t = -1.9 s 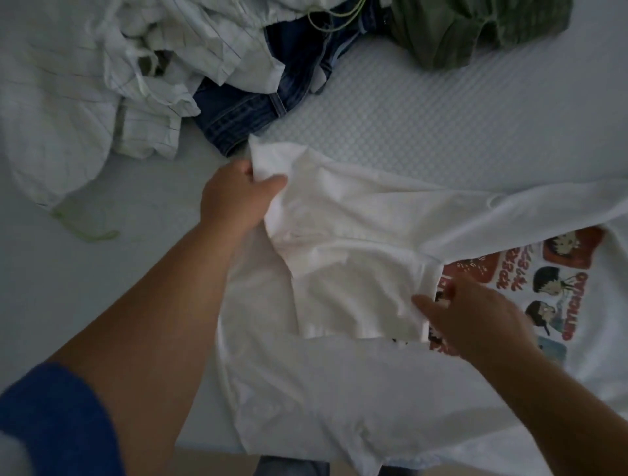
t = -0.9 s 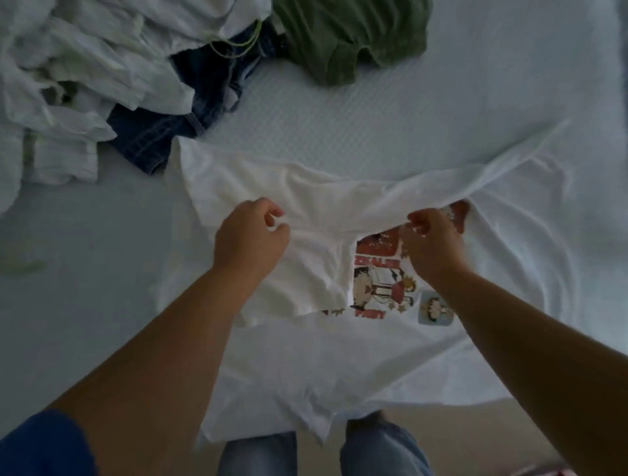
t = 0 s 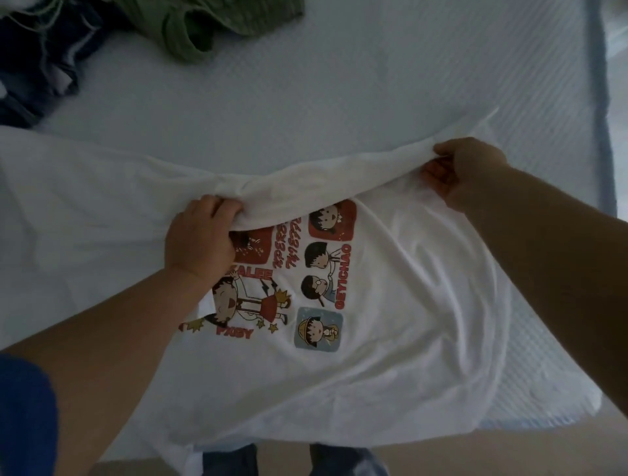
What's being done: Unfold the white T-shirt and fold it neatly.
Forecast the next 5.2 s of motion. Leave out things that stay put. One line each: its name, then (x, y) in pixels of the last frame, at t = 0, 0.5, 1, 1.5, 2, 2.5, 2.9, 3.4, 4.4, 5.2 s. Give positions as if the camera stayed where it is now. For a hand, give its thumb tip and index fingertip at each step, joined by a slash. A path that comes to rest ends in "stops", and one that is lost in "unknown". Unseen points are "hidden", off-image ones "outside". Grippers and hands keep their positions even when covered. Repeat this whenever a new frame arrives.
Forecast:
white T-shirt with cartoon print: (260, 290) (244, 313) (242, 314) (250, 309) (264, 288) (270, 288) (277, 282) (304, 280) (269, 296) (226, 276)
left hand: (218, 236)/(232, 212) (175, 225)/(191, 220) (208, 262)/(222, 253) (292, 208)/(296, 185) (314, 175)/(304, 175) (358, 195)/(350, 181) (389, 177)/(378, 178) (417, 183)/(398, 171) (177, 175)/(172, 147) (151, 213)/(152, 174)
right hand: (430, 156)/(433, 149) (475, 238)/(489, 219) (476, 310)/(475, 307) (492, 250)/(476, 259) (531, 207)/(531, 209) (535, 204)/(525, 214) (545, 205)/(533, 216) (505, 233)/(528, 205) (308, 216)/(320, 177) (213, 201)/(223, 157)

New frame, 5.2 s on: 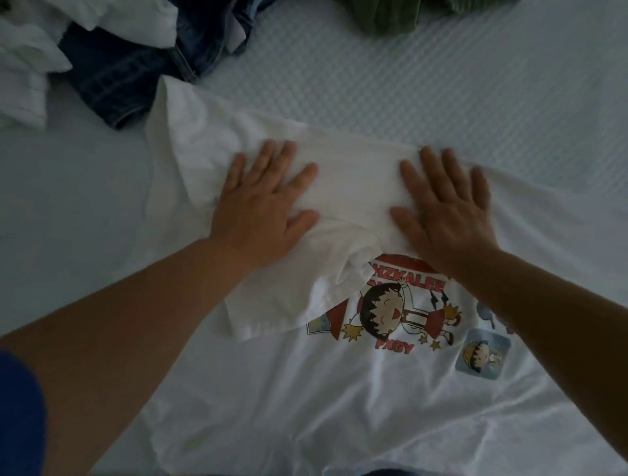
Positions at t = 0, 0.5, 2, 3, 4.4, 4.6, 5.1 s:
white T-shirt with cartoon print: (402, 294) (388, 314) (390, 311) (358, 286) (382, 387) (367, 390) (368, 415)
left hand: (317, 210)/(314, 164) (231, 282)/(204, 267) (238, 189)/(231, 177) (172, 85)/(172, 72) (191, 455)/(188, 441) (174, 454)/(180, 445) (174, 436)/(199, 424)
right hand: (394, 206)/(406, 156) (368, 272)/(375, 256) (369, 212)/(397, 201) (250, 206)/(267, 138) outside outside outside

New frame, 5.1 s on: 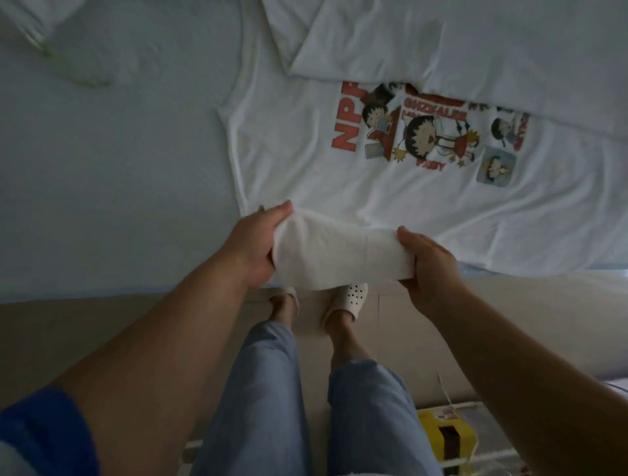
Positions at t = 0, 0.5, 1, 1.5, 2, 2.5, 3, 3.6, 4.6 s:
white T-shirt with cartoon print: (437, 133) (427, 87) (438, 79) (436, 82) (404, 89) (458, 89) (473, 110) (580, 101) (536, 99)
left hand: (292, 204)/(303, 209) (340, 36)/(351, 45) (338, 66)/(333, 46) (260, 126)/(240, 115) (244, 134)/(229, 138) (355, 146)/(353, 142) (501, 180)/(499, 155) (621, 199)/(617, 199) outside/(626, 146)
right hand: (394, 229)/(390, 241) (425, 59)/(429, 64) (411, 83)/(419, 82) (409, 112)/(431, 90) (348, 137)/(353, 122) (460, 221)/(469, 213) (530, 241)/(541, 227) (625, 215)/(613, 204) (624, 204)/(626, 206)

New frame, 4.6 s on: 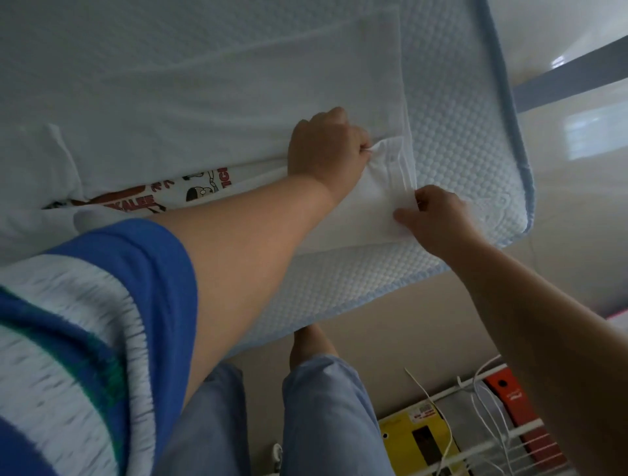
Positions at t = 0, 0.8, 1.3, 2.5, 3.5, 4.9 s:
white T-shirt with cartoon print: (157, 172) (125, 186) (132, 184) (149, 181) (168, 175) (28, 209)
left hand: (372, 141)/(365, 138) (126, 223)/(123, 214) (102, 199)/(101, 191) (237, 252)/(216, 198) (313, 223)/(299, 170) (81, 247)/(56, 227)
right hand: (399, 208)/(406, 207) (260, 194)/(263, 170) (262, 185)/(271, 160) (388, 227)/(413, 224) (354, 192)/(378, 145) (16, 153)/(29, 130)

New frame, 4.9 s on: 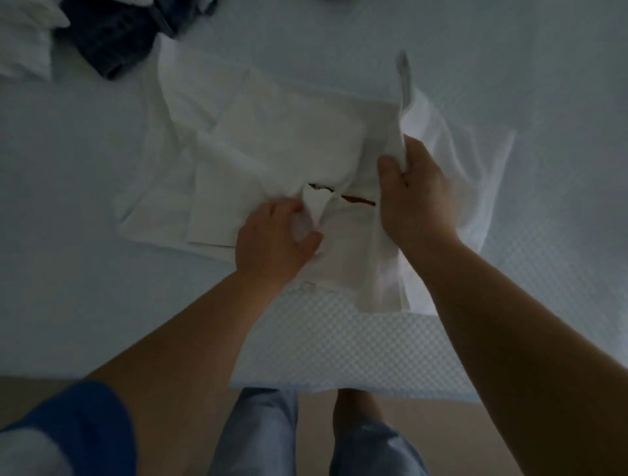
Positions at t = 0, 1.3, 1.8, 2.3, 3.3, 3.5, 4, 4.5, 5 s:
white T-shirt with cartoon print: (314, 186) (305, 173) (314, 180) (323, 182) (319, 180) (316, 179) (322, 180) (328, 188) (318, 186)
left hand: (318, 235)/(298, 204) (316, 189)/(310, 182) (336, 237)/(317, 215) (391, 238)/(389, 195) (382, 173)/(361, 119) (377, 233)/(373, 188) (433, 256)/(454, 215) (443, 289)/(456, 213) (389, 259)/(390, 204)
right hand: (384, 153)/(384, 136) (452, 219)/(455, 226) (431, 268)/(450, 264) (409, 271)/(442, 229) (428, 217)/(466, 176) (417, 311)/(434, 272) (439, 312)/(440, 310) (444, 322)/(444, 332) (451, 258)/(472, 251)

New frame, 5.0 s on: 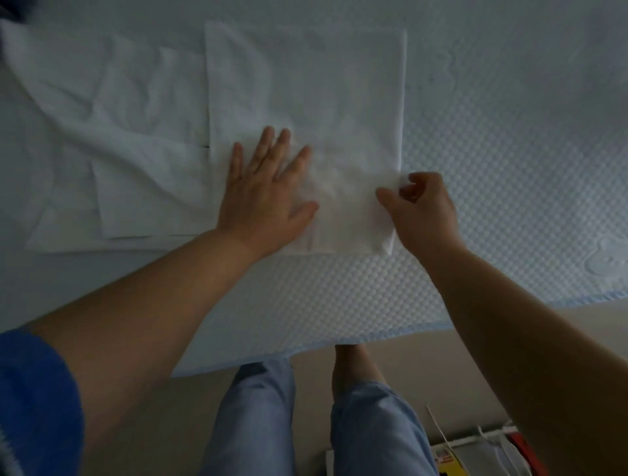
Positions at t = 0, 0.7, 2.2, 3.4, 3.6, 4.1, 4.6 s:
white T-shirt with cartoon print: (211, 142) (73, 131) (101, 133) (67, 200) (135, 194) (124, 215) outside
left hand: (312, 202)/(299, 144) (118, 138)/(137, 146) (34, 201)/(11, 202) outside (38, 197)/(48, 203) (27, 233)/(54, 243) outside
right hand: (377, 184)/(403, 173) (137, 77)/(154, 25) (184, 130)/(212, 129) (115, 95)/(140, 119) (208, 150)/(229, 151) (175, 205)/(195, 192) outside

